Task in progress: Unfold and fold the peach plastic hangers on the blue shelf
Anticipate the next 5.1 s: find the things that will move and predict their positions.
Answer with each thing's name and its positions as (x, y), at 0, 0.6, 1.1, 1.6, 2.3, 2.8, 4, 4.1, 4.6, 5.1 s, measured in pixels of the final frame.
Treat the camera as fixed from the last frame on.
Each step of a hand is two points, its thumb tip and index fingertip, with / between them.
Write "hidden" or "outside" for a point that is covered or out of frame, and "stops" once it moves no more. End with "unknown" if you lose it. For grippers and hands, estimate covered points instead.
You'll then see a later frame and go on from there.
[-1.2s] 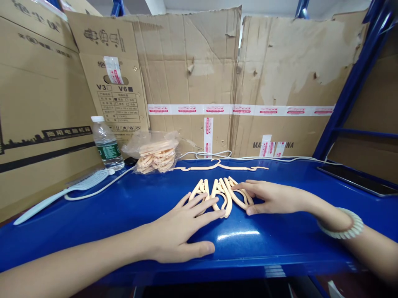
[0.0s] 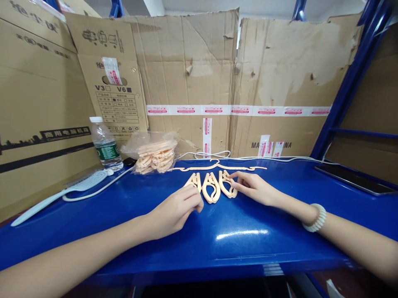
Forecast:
peach folding hanger: (217, 166) (217, 166) (217, 166) (217, 166) (217, 166) (217, 166) (230, 146) (229, 143) (206, 169) (210, 169)
left hand: (192, 204)/(197, 215) (190, 210)/(191, 218) (191, 211)/(190, 220) (189, 216)/(186, 225) (190, 215)/(186, 225) (191, 211)/(197, 218) (184, 198)/(190, 199) (184, 189)/(190, 188) (193, 189)/(196, 178) (191, 184)/(193, 176)
right hand: (231, 183)/(228, 179) (231, 183)/(228, 179) (231, 184)/(229, 179) (231, 184)/(229, 180) (231, 183)/(229, 180) (236, 177)/(234, 172) (260, 162)/(264, 161) (260, 162)/(264, 161) (245, 178)/(242, 177) (251, 172)/(244, 173)

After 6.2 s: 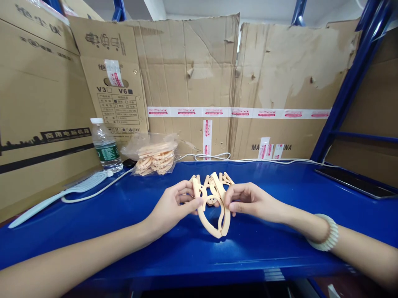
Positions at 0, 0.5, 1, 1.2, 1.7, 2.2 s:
peach folding hanger: (213, 207) (214, 202) (224, 203) (245, 182) (247, 186) (238, 169)
peach folding hanger: (226, 181) (226, 181) (226, 181) (226, 181) (226, 181) (221, 157)
peach folding hanger: (210, 191) (210, 191) (210, 191) (210, 191) (210, 191) (208, 170)
peach folding hanger: (194, 184) (194, 184) (194, 184) (194, 184) (194, 184) (194, 166)
left hand: (206, 199)/(201, 191) (205, 197)/(204, 189) (206, 201)/(207, 189) (201, 201)/(205, 188) (207, 223)/(212, 196) (212, 199)/(214, 179)
right hand: (229, 207)/(227, 205) (230, 213)/(215, 198) (238, 202)/(225, 199) (246, 180)/(239, 180) (245, 204)/(234, 179) (220, 196)/(213, 176)

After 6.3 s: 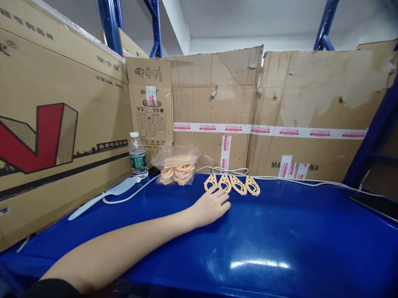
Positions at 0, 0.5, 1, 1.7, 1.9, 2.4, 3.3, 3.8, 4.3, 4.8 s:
peach folding hanger: (252, 186) (252, 186) (252, 186) (252, 186) (252, 186) (252, 186) (265, 196) (267, 187) (278, 205) (246, 214)
clear plastic bag: (176, 156) (181, 157) (182, 154) (253, 218) (250, 221) (251, 228) (243, 231) (243, 232) (240, 232) (235, 232)
left hand: (226, 205)/(224, 207) (195, 162)/(189, 147) (197, 162)/(199, 163) (225, 211)/(222, 216) (221, 224)/(221, 226) (244, 228)/(246, 225) (234, 228)/(243, 239) (240, 237)/(252, 237) (231, 229)/(247, 227) (229, 224)/(248, 221)

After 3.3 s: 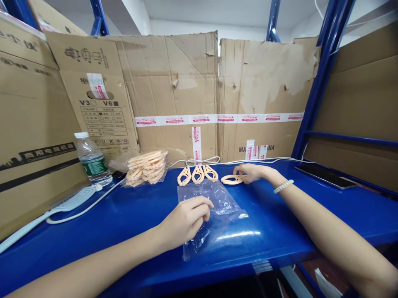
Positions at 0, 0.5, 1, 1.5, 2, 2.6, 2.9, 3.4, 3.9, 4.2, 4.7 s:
peach folding hanger: (233, 180) (231, 171) (227, 186) (208, 199) (215, 191) (214, 194) (208, 195) (208, 194) (182, 206) stops
peach folding hanger: (211, 173) (211, 173) (211, 173) (211, 173) (211, 173) (211, 173) (211, 173) (211, 173) (219, 175) (223, 177) (247, 186)
clear plastic bag: (210, 215) (210, 216) (207, 217) (203, 218) (204, 209) (208, 217) (208, 222) (207, 220) (214, 219) (212, 217) (210, 215)
left hand: (200, 215)/(208, 223) (206, 221)/(216, 218) (198, 216)/(211, 211) (196, 212)/(211, 205) (203, 219)/(218, 205) (207, 226)/(222, 217) (207, 229)/(221, 222) (205, 223)/(219, 222) (204, 225)/(207, 225) (201, 233)/(207, 229) (190, 231)/(196, 240)
right hand: (247, 182)/(235, 178) (237, 168)/(235, 168) (236, 177)/(237, 169) (216, 206)/(217, 213) (222, 203)/(219, 203) (225, 206)/(222, 202) (227, 212)/(212, 206) (218, 209)/(218, 205) unknown

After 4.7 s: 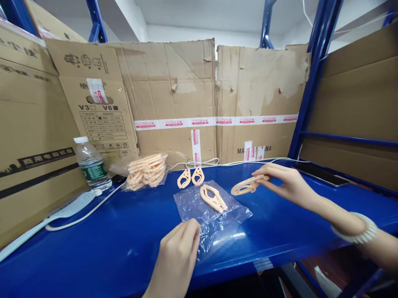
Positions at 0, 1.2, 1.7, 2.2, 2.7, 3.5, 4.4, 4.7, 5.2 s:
peach folding hanger: (248, 185) (209, 201) stops
peach folding hanger: (198, 176) (198, 176) (202, 180) (224, 176) (221, 223) (200, 207) stops
peach folding hanger: (184, 179) (184, 179) (184, 179) (184, 179) (184, 179) (184, 180) (190, 183) (192, 176) (223, 227)
clear plastic bag: (213, 215) (206, 221) (207, 218) (210, 217) (209, 219) (211, 216) (210, 219) (211, 218) (206, 217)
left hand: (194, 231)/(200, 240) (190, 230)/(201, 236) (195, 230)/(208, 227) (195, 231)/(206, 232) (191, 228)/(205, 215) (190, 232)/(202, 238) (189, 237)/(203, 236) (188, 238)/(203, 228) (185, 236)/(197, 219)
right hand: (260, 181)/(253, 179) (214, 192)/(205, 197) (211, 177)/(202, 176) (235, 173)/(230, 173) (246, 234)/(238, 237) (195, 177)/(181, 177) (200, 186)/(195, 182) (200, 177)/(197, 177) (255, 233)/(243, 237)

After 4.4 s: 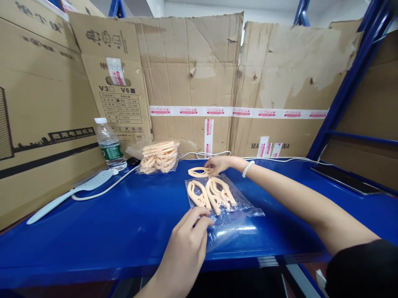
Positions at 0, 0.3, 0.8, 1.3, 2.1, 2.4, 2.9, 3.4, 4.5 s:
peach folding hanger: (198, 195) (198, 195) (198, 195) (198, 195) (201, 198) (202, 209) (200, 208) (199, 208) (198, 215)
peach folding hanger: (223, 190) (223, 190) (223, 190) (223, 190) (228, 198) (231, 209) (231, 207) (226, 202) (193, 189)
peach folding hanger: (215, 196) (215, 196) (215, 196) (215, 196) (220, 202) (222, 213) (222, 211) (218, 206) (192, 196)
peach folding hanger: (200, 172) (203, 166) (249, 219) (203, 195) (205, 200) (206, 212) (205, 211) (203, 209) (202, 209)
clear plastic bag: (223, 209) (224, 208) (220, 206) (217, 208) (218, 203) (220, 215) (221, 215) (215, 212) (200, 204)
left hand: (201, 223)/(215, 224) (200, 224)/(216, 217) (198, 221)/(211, 207) (195, 221)/(205, 208) (193, 225)/(200, 228) (189, 228)/(199, 220) (191, 244)/(203, 245) (196, 263)/(205, 248) (210, 182)/(199, 178)
right hand: (210, 177)/(205, 172) (211, 167)/(208, 167) (285, 229)/(270, 232) (246, 222)/(223, 210) (249, 206)/(250, 217) (250, 210)/(246, 204) (267, 209)/(257, 205) (257, 223)/(241, 214) (219, 181)/(230, 189)

